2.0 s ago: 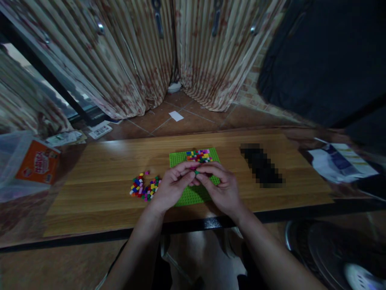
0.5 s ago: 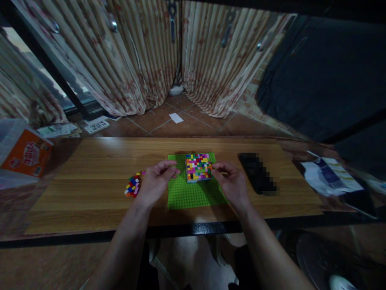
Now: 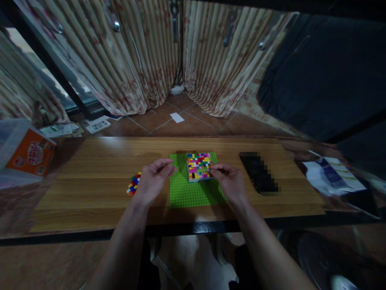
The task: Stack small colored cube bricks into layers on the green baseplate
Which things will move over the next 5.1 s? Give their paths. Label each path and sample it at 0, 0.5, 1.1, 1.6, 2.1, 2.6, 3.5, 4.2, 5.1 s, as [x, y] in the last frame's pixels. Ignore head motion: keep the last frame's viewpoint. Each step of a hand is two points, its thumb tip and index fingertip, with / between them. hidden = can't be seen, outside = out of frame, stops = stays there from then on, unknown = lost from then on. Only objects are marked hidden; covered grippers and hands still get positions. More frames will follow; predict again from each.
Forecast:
magenta cube brick: hidden hidden hidden hidden [175, 172] [193, 175] [203, 172] hidden hidden
left hand: [176, 164]/[174, 163] [152, 178]/[155, 176] [153, 182]/[158, 183] [152, 177]/[158, 180] [175, 173]/[175, 166] [193, 175]/[193, 164] [176, 162]/[174, 160] [166, 161]/[164, 159] [162, 175]/[167, 179]
right hand: [211, 170]/[210, 169] [211, 170]/[211, 169] [212, 168]/[211, 169] [213, 168]/[212, 169] [211, 170]/[206, 170] [194, 180]/[191, 175] [208, 172]/[205, 173] [207, 171]/[207, 170] [216, 166]/[214, 168]

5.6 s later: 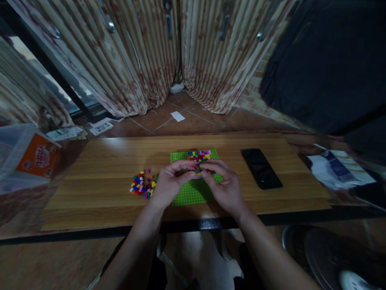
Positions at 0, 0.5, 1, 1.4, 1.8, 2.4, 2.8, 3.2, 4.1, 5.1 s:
left hand: [198, 175]/[196, 165] [198, 172]/[199, 166] [200, 175]/[202, 166] [200, 176]/[201, 165] [198, 176]/[200, 168] [184, 167]/[185, 161] [191, 172]/[191, 166] [205, 190]/[210, 177] [208, 189]/[212, 174] [173, 174]/[177, 174]
right hand: [203, 173]/[198, 169] [201, 175]/[196, 171] [205, 172]/[199, 172] [208, 168]/[203, 168] [237, 166]/[235, 166] [225, 189]/[224, 191] [214, 174]/[208, 171] [209, 171]/[200, 169] [210, 166]/[209, 166] [215, 164]/[212, 166]

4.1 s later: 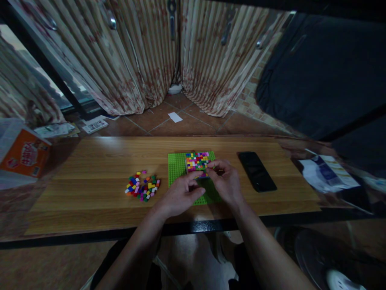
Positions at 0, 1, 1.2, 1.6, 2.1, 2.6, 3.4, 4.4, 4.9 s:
orange cube brick: hidden hidden hidden hidden hidden [179, 174] [196, 173] hidden hidden
left hand: [205, 191]/[209, 175] [171, 176]/[174, 175] [158, 181]/[159, 179] [156, 184]/[160, 185] [158, 179]/[162, 180] [179, 174]/[180, 171] [195, 176]/[193, 171] [189, 174]/[190, 173] [188, 173]/[192, 169]
right hand: [208, 168]/[207, 168] [213, 166]/[210, 168] [213, 167]/[210, 169] [212, 168]/[209, 170] [211, 168]/[207, 171] [201, 173]/[198, 171] [203, 174]/[200, 166] [203, 172]/[199, 171] [206, 170]/[204, 170]

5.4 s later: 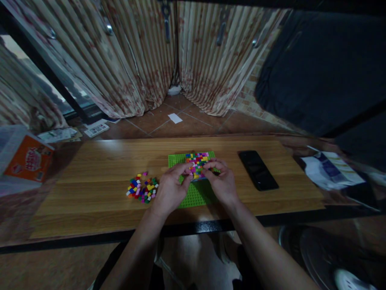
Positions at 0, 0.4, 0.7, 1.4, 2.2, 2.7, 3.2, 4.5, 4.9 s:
white cube brick: hidden hidden hidden hidden [157, 186] [162, 181] [187, 174] [186, 171] [186, 171]
left hand: [191, 176]/[195, 165] [197, 175]/[203, 168] [199, 173]/[204, 167] [197, 174]/[203, 164] [153, 188]/[157, 188] [159, 182]/[163, 184] [188, 177]/[189, 175] [184, 173]/[188, 170] [184, 175]/[188, 169]
right hand: [203, 169]/[203, 169] [203, 169]/[202, 168] [205, 167]/[204, 166] [202, 169]/[203, 168] [205, 166]/[205, 166] [205, 167]/[204, 166] [196, 175]/[191, 171] [200, 172]/[196, 173] [201, 171]/[197, 168]

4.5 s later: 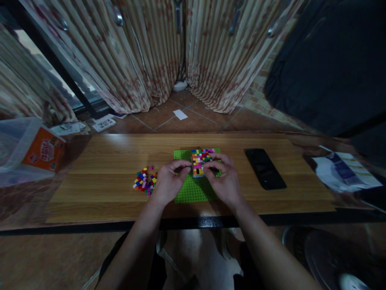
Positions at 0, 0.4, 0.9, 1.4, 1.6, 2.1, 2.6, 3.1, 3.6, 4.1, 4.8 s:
left hand: [189, 168]/[193, 165] [190, 170]/[193, 164] [192, 171]/[197, 167] [196, 177]/[204, 172] [196, 177]/[205, 173] [194, 171]/[197, 168] [198, 168]/[199, 171] [192, 169]/[193, 172] [193, 171]/[196, 172] [180, 166]/[183, 168] [157, 177]/[161, 176]
right hand: [206, 168]/[202, 169] [207, 166]/[203, 164] [207, 166]/[203, 164] [204, 164]/[203, 162] [204, 164]/[203, 162] [205, 164]/[201, 163] [197, 172]/[191, 168] [204, 170]/[197, 167] [205, 169]/[200, 166] [203, 165]/[203, 156] [202, 166]/[201, 159]

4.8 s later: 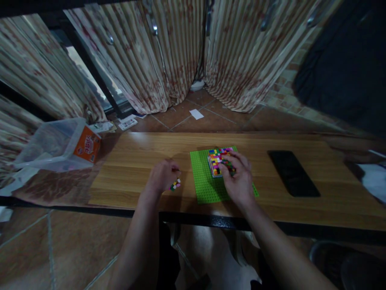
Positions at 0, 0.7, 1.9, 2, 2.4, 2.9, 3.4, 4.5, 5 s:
light pink cube brick: hidden hidden hidden hidden hidden [179, 184] [183, 177] [213, 166] [213, 165]
left hand: [177, 173]/[180, 172] [211, 169]/[212, 169] [214, 170]/[214, 170] [213, 169]/[214, 170] [208, 169]/[210, 170] [178, 182]/[181, 181] [181, 180]/[184, 181] [215, 168]/[215, 167] [212, 168]/[214, 169]
right hand: [221, 164]/[220, 158] [221, 169]/[217, 162] [221, 168]/[217, 167] [221, 168]/[217, 167] [221, 168]/[216, 168] [220, 169]/[217, 166] [220, 165]/[217, 164] [216, 166]/[213, 166] [217, 165]/[214, 166]

